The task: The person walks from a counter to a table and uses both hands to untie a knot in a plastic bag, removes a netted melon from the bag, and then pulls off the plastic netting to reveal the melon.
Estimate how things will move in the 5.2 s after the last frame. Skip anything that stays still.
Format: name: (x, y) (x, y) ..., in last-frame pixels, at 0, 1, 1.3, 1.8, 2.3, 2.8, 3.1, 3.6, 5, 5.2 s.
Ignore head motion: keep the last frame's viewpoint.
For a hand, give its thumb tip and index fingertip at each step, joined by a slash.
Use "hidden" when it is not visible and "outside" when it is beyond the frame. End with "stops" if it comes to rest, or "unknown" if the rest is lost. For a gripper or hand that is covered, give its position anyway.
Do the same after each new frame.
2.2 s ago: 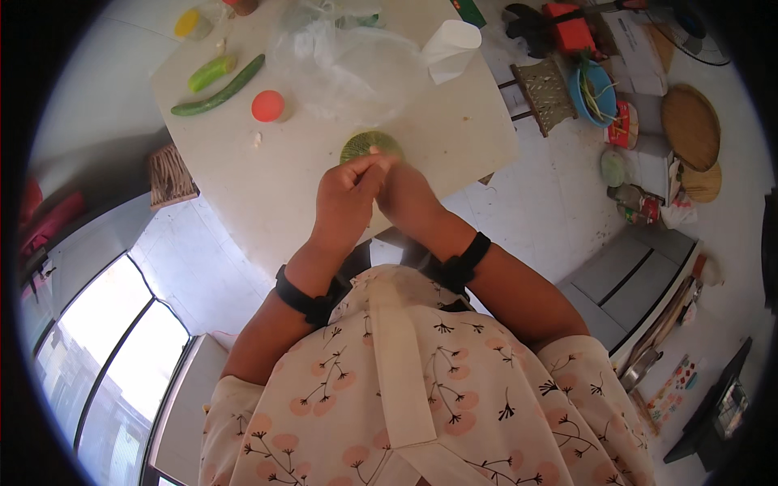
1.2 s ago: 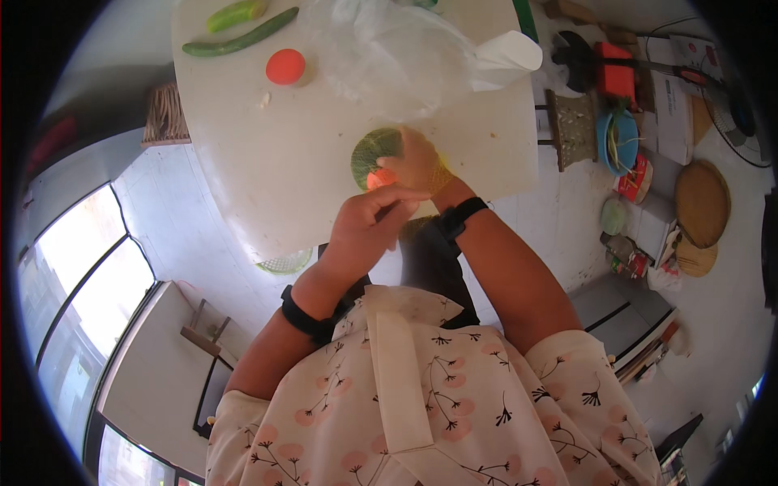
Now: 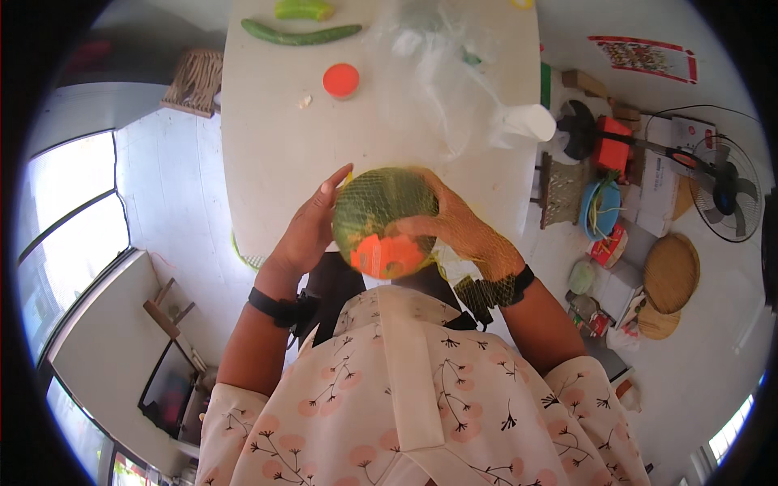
round green melon: (385, 221) (314, 360) (496, 345) (628, 438) (641, 403) (591, 433) (525, 385) (475, 423) (660, 381) (657, 375)
yellow mesh net with orange label: (389, 247) (268, 276) (253, 268) (311, 419) (316, 459) (210, 328) (250, 332) (332, 459) (382, 391) (392, 396)
left hand: (330, 180)/(354, 175) (124, 122)/(150, 110) (73, 183)/(84, 167) (53, 281)/(53, 257) (79, 341)/(82, 322) (113, 354)/(119, 333) (232, 306)/(229, 305) outside/(315, 455) (329, 449)/(336, 388) (298, 474)/(321, 421)
right hand: (397, 225)/(399, 179) (442, 380)/(399, 200) (606, 303)/(510, 225) (631, 447)/(610, 296) (696, 396)/(643, 340) (681, 401)/(547, 395) (624, 362)/(467, 272) (586, 388)/(453, 310) (693, 373)/(682, 303) (689, 369)/(676, 289)

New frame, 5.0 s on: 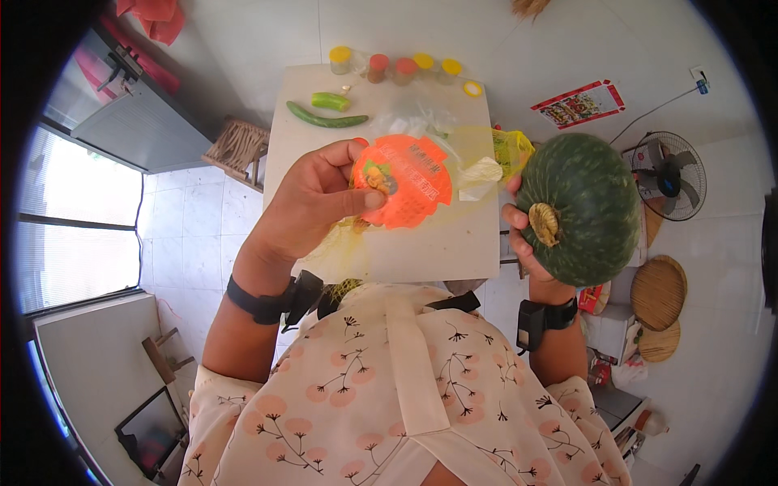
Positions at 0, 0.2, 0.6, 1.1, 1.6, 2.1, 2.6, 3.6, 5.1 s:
round green melon: (576, 209) (572, 208) (552, 194) (533, 193) (525, 225) (530, 269) (525, 272) (516, 271) (516, 263)
yellow mesh net with orange label: (404, 185) (408, 182) (396, 173) (351, 138) (365, 252) (398, 268) (403, 243) (429, 178) (412, 165)
clear plastic bag: (419, 124) (419, 124) (419, 124) (419, 124) (419, 124) (419, 124) (419, 124) (453, 113) (420, 127)
left hand: (379, 203)/(388, 169) (369, 185)/(385, 161) (356, 188)/(361, 150) (335, 169)/(346, 122) (361, 222)/(366, 220) (403, 253)/(408, 249) (402, 231)/(401, 215) (430, 172)/(434, 166) (404, 156)/(402, 150)
right hand: (599, 196)/(539, 152) (595, 197)/(534, 152) (580, 183)/(514, 146) (559, 176)/(499, 152) (549, 208)/(510, 191) (547, 265)/(514, 248) (541, 268)/(510, 253) (536, 262)/(505, 248) (544, 254)/(514, 245)

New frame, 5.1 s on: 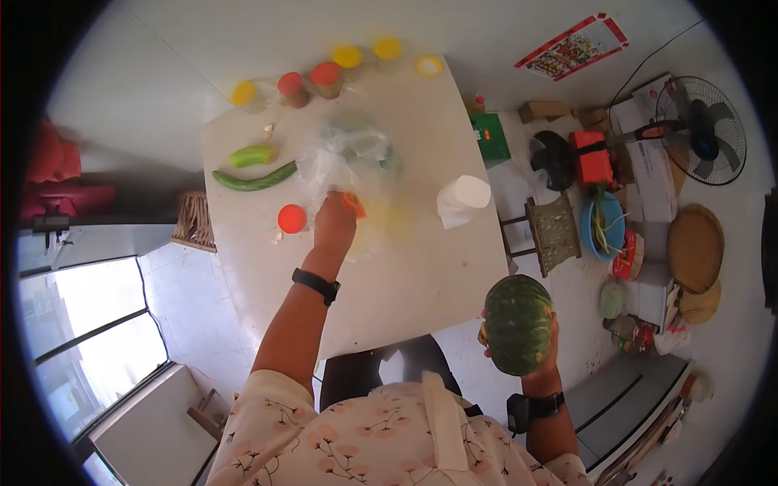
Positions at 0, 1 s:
round green melon: (518, 324) (372, 412)
yellow mesh net with orange label: (362, 213) (331, 344)
clear plastic bag: (350, 168) (323, 312)
left hand: (349, 204)/(346, 193) (380, 451)/(306, 364)
right hand: (555, 308)/(515, 295) (406, 430)/(383, 330)

